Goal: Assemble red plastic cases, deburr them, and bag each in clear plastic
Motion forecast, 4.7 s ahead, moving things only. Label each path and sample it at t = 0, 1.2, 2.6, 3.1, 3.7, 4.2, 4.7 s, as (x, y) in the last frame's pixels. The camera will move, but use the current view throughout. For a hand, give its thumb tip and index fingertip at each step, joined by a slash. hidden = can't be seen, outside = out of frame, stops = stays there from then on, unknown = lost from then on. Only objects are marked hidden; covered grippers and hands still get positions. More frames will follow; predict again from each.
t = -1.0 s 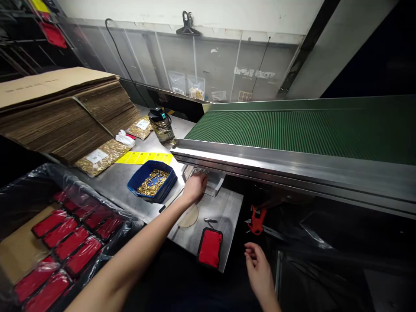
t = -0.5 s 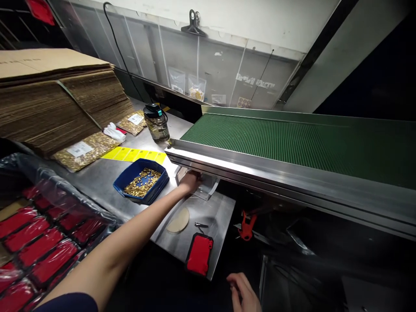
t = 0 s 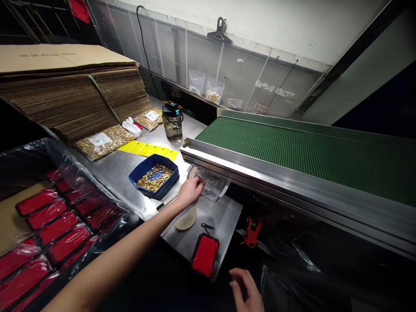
red plastic case with black rim: (205, 256) (205, 256) (210, 277) (222, 283) (206, 270) (214, 268) (219, 277)
clear plastic bag: (209, 183) (209, 227) (204, 252) (217, 253) (207, 264) (217, 260) (220, 271)
left hand: (207, 182)/(203, 186) (200, 219)/(198, 218) (194, 247)/(184, 267) (214, 273)/(211, 280) (224, 305)/(224, 309) (214, 303)/(218, 239) (213, 269)/(215, 265)

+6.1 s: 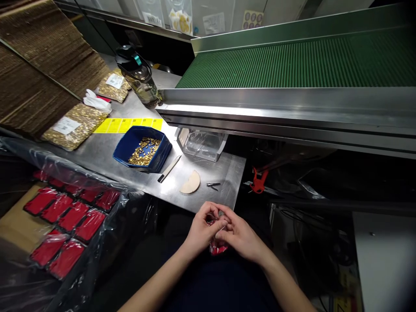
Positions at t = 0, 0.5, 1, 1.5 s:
clear plastic bag: (218, 236) (221, 232) (220, 227) (225, 237)
left hand: (226, 220)/(218, 220) (210, 223)/(216, 217) (222, 223)/(223, 210) (218, 234)/(229, 233)
right hand: (218, 234)/(212, 208) (223, 223)/(225, 222) (217, 221)/(222, 209) (227, 217)/(223, 212)

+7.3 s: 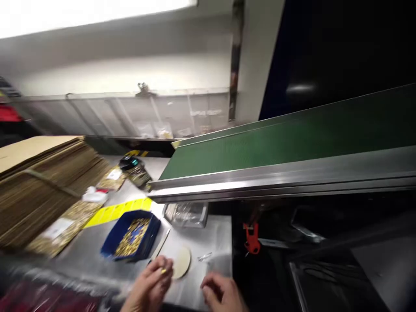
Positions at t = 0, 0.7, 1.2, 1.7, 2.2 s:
small brass inserts: (163, 271) (204, 298) (205, 298) (210, 303) (214, 308)
left hand: (167, 277)/(165, 271) (202, 296)/(201, 297) (205, 296)/(205, 293) (211, 295)/(208, 295) (213, 306)/(206, 308)
right hand: (199, 293)/(198, 292) (205, 301)/(205, 305) (220, 297)/outside (220, 293)/(217, 298) (215, 308)/(211, 311)

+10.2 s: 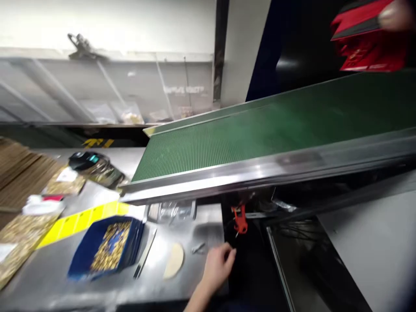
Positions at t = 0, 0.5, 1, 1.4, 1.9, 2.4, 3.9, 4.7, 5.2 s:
metal nail clipper: (198, 249) (198, 249) (198, 249) (198, 249) (198, 249) (198, 249) (204, 250) outside outside
left hand: (240, 248)/(236, 256) outside outside outside outside outside outside outside outside

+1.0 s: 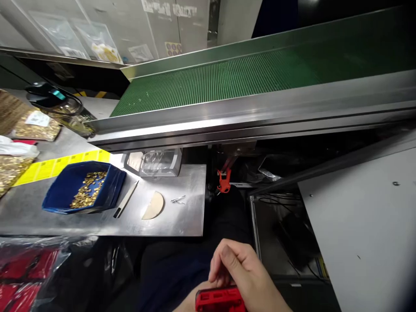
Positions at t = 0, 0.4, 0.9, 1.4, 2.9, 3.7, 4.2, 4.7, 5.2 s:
red plastic case with black rim: (220, 302) (224, 300) (224, 299) (224, 296) (192, 306) (204, 296) (201, 297) (208, 297) (208, 300)
metal nail clipper: (177, 200) (177, 200) (177, 200) (177, 200) (181, 201) (209, 276) (201, 275) (219, 255) (193, 274)
left hand: outside/(235, 304) outside/(235, 301) outside/(240, 293) outside/(241, 295) outside/(211, 271) outside/(217, 258) outside/(217, 260) (199, 310)/(219, 263) outside/(220, 261)
right hand: (219, 243)/(213, 275) (224, 241)/(227, 277) (229, 240)/(231, 274) (229, 239)/(230, 274) (180, 205)/(181, 202) (214, 283)/(211, 278) (211, 282)/(203, 278) (226, 272)/(221, 262) (214, 287)/(201, 282)

